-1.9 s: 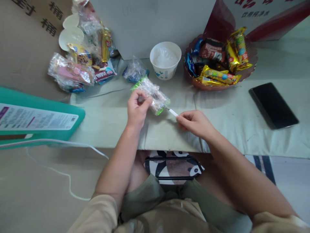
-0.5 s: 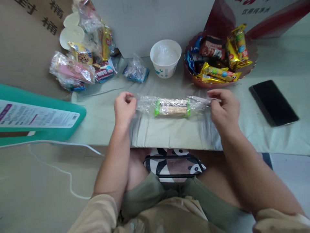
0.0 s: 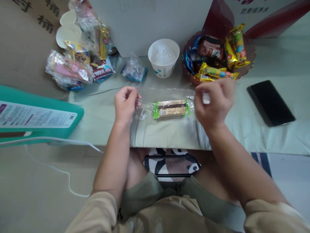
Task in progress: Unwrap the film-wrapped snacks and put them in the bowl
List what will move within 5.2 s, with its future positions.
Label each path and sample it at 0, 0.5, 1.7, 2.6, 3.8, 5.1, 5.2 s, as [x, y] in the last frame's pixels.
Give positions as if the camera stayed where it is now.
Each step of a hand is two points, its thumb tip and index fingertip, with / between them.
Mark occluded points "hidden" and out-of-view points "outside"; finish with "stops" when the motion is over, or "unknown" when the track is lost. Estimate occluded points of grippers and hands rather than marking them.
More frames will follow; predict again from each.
green-ended wafer packs: [171, 109] [169, 108] hidden [224, 48] stops
clear plastic film: [167, 105] [162, 102] [162, 115] [159, 111] [155, 117] [158, 113] [158, 117]
left hand: [138, 89]/[137, 95] [133, 92]/[132, 95] [135, 100]/[135, 101] [157, 141]/[158, 129] [133, 122]/[130, 127] [135, 107]/[127, 100] [137, 110]/[132, 100]
right hand: [192, 94]/[188, 91] [171, 128]/[170, 130] unknown

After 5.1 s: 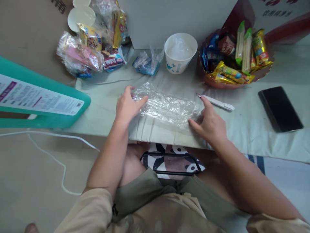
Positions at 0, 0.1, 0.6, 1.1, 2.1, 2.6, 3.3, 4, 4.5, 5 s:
clear plastic film: [167, 108] [168, 112] [174, 127] [176, 107] [174, 107] [175, 105] [183, 97] [181, 68] [180, 49] [180, 49]
left hand: [144, 99]/[137, 92] [146, 103]/[142, 92] [160, 115]/[160, 100] [169, 104]/[172, 100] [166, 105]/[167, 100] [159, 91]/[161, 101] [184, 97]/[180, 93] unknown
right hand: [190, 120]/[200, 98] [192, 123]/[203, 97] [174, 119]/[173, 115] [185, 103]/[181, 104] [179, 98]/[186, 84] [192, 96]/[186, 102] [191, 93]/[187, 93] [201, 91]/[194, 95] [195, 93]/[192, 98] [188, 99]/[186, 103]

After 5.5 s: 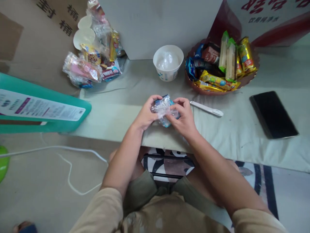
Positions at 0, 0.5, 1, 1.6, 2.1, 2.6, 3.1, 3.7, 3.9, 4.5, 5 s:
white utility knife: [207, 109] [207, 109] [197, 105] [175, 114] [201, 107] [209, 110] stops
blue snack packs: [164, 109] [166, 108] [159, 103] [160, 98] [167, 112] [168, 115] [169, 114] [165, 114] [165, 113] [163, 113] [166, 117]
clear plastic film: [165, 109] [164, 106] [158, 103] [159, 97] [166, 110] [175, 115] [170, 114] [162, 106] [161, 106] [161, 121] [159, 109]
left hand: [165, 114]/[160, 98] [163, 105]/[158, 96] [155, 97]/[150, 95] [150, 94]/[151, 95] [156, 109]/[158, 102] [149, 106]/[151, 107] [153, 107]/[153, 106] [141, 85]/[142, 95] [140, 85]/[141, 95] [145, 89]/[147, 97] [133, 82]/[138, 92]
right hand: [164, 115]/[167, 109] [175, 110]/[177, 106] [193, 111]/[194, 109] [175, 117]/[178, 126] [197, 114]/[196, 101] [197, 116]/[193, 115] [186, 116]/[185, 115] [163, 120]/[159, 116] [165, 118]/[163, 117] [164, 121]/[163, 118] [165, 121]/[167, 113]

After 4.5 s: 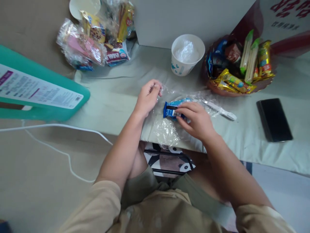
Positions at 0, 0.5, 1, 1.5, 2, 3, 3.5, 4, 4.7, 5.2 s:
blue snack packs: [174, 109] [176, 113] [245, 72] [224, 58] [227, 62] stops
clear plastic film: [173, 116] [174, 104] [174, 109] [176, 111] [174, 116] [176, 106] [178, 100] [176, 112] [175, 125] [182, 106]
left hand: [162, 80]/[161, 89] [151, 70]/[153, 82] [150, 72]/[150, 84] [155, 73]/[154, 82] [157, 81]/[157, 86] [151, 87]/[139, 89] [148, 92]/[144, 94] [150, 87]/[148, 95] [165, 116]/[177, 95] [179, 107]/[177, 106]
right hand: [178, 117]/[175, 113] [176, 117]/[179, 109] [223, 84]/[240, 65] [220, 70]/[226, 56] [199, 104]/[205, 89] [203, 104]/[206, 106] [217, 102]/[217, 104] [207, 102]/[209, 111] [180, 124]/[181, 114] [184, 105]/[185, 104]

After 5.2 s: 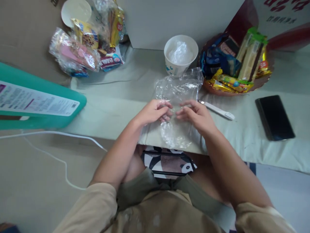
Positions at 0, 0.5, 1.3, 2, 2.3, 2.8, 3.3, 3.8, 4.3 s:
gold snack bars: [116, 27] [116, 27] [116, 27] [116, 27] [116, 27] [116, 27] [116, 27] [116, 27] [140, 54]
clear plastic film: [178, 109] [182, 117] [174, 111] [181, 103] [182, 111] [170, 53] [179, 50] stops
clear plastic film: [110, 25] [110, 25] [110, 25] [110, 25] [110, 25] [110, 25] [110, 25] [110, 25] [135, 49]
left hand: [174, 110]/[173, 109] [163, 106]/[166, 111] [172, 108]/[171, 107] [171, 106]/[165, 99] [186, 111]/[185, 103] [168, 64]/[172, 64] [195, 43]/[191, 55] [128, 88]/[123, 102] [115, 84]/[116, 88]
right hand: [179, 108]/[181, 107] [191, 109]/[193, 114] [184, 113]/[186, 111] [190, 111]/[195, 109] [192, 114]/[188, 112] [200, 105]/[194, 108] [200, 99]/[195, 105] [108, 55]/[98, 39] [135, 58]/[132, 52]

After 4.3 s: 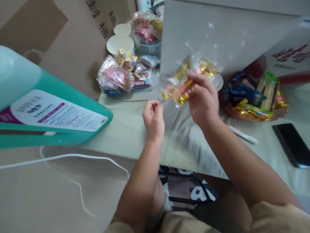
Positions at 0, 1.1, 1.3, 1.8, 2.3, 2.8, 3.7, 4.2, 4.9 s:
white utility knife: [243, 135] [243, 135] [243, 135] [243, 135] [243, 135] [239, 132] [272, 141] stops
gold snack bars: [188, 82] [220, 134] [219, 134] [213, 135] [209, 129] [205, 122] [207, 131] [205, 132] [202, 132]
clear plastic film: [186, 78] [226, 126] [222, 133] [215, 135] [212, 127] [207, 121] [206, 133] [206, 131] [210, 147]
left hand: [160, 104]/[160, 108] [233, 140]/[210, 110] [234, 145]/[213, 111] [218, 139]/[226, 129] [209, 129]/[212, 127] [206, 122]/[206, 123] [205, 124]/[197, 116] [180, 111]/[175, 108] [186, 132]/[183, 133]
right hand: [190, 86]/[184, 81] [221, 154]/[230, 114] [223, 151]/[231, 112] [216, 137]/[212, 136] [228, 133]/[220, 128] [235, 133]/[225, 134] [228, 140]/[226, 124] [239, 150]/[236, 156] [205, 146]/[198, 141]

